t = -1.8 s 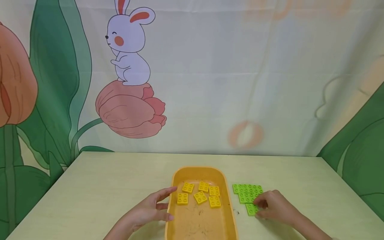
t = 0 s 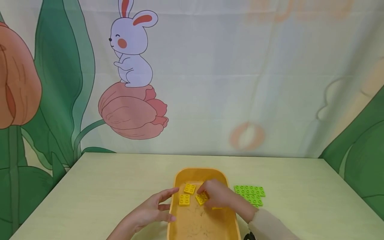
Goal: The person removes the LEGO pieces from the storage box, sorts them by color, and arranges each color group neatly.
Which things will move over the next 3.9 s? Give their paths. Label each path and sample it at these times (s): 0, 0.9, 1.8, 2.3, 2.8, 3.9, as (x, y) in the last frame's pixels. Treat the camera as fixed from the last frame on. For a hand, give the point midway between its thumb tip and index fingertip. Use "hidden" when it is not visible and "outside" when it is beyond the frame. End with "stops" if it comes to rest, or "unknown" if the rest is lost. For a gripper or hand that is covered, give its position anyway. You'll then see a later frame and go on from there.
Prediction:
yellow square LEGO brick: (202, 198) (216, 182) (272, 184) (275, 191) stops
right hand: (201, 193) (213, 179) (265, 180) (268, 186) (268, 187) (221, 185)

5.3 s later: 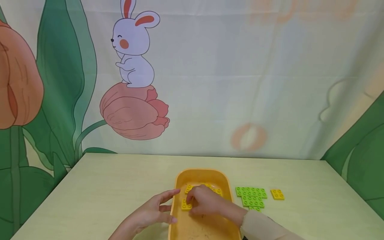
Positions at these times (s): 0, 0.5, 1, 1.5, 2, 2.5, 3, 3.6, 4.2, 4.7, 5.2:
yellow square LEGO brick: (187, 205) (188, 205) (203, 197) (236, 184) (266, 182) (285, 185) (289, 192) stops
right hand: (188, 200) (190, 199) (203, 191) (233, 180) (260, 177) (277, 181) (282, 186) (280, 187) (276, 180) (253, 177) (234, 182)

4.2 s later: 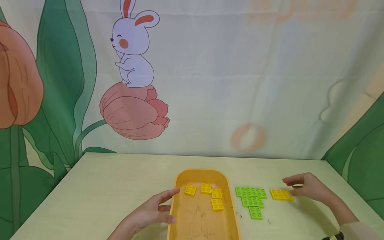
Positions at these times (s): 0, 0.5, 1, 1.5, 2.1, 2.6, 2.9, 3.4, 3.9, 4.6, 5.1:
yellow square LEGO brick: (217, 204) (217, 204) (217, 204) (217, 204) (215, 205) (213, 204) (216, 197) (244, 181) (276, 178) (299, 188) (298, 194)
right hand: (277, 182) (253, 178) (234, 184) (215, 193) (213, 198) (212, 198) (213, 191) (238, 177) (268, 173) (290, 184) (290, 189)

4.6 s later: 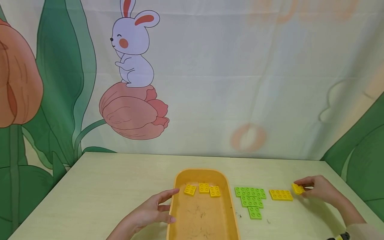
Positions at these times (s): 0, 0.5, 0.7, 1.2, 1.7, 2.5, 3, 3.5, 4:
right hand: (289, 184) (289, 189) (290, 189) (289, 189) (279, 178) (230, 174) (204, 180) (193, 185) (191, 186)

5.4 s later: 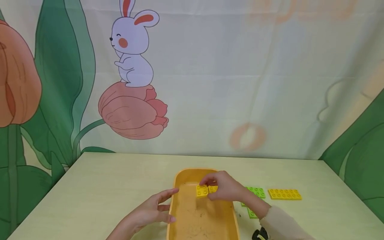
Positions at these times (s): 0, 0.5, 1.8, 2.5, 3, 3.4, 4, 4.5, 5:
yellow square LEGO brick: (202, 191) (235, 183) (285, 209) (283, 207) (283, 204) (283, 203) stops
right hand: (203, 186) (232, 179) (278, 202) (278, 200) (279, 199) (279, 197) (278, 195) (257, 178) (226, 175)

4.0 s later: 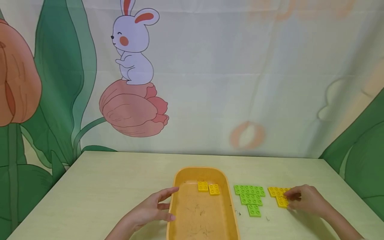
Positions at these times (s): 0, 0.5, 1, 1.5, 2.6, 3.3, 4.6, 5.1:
yellow square LEGO brick: (203, 186) (203, 186) (203, 186) (203, 186) (202, 184) (233, 175) (295, 194) (297, 202)
right hand: (278, 194) (256, 177) (225, 173) (203, 175) (202, 179) (229, 171) (287, 189) (289, 196)

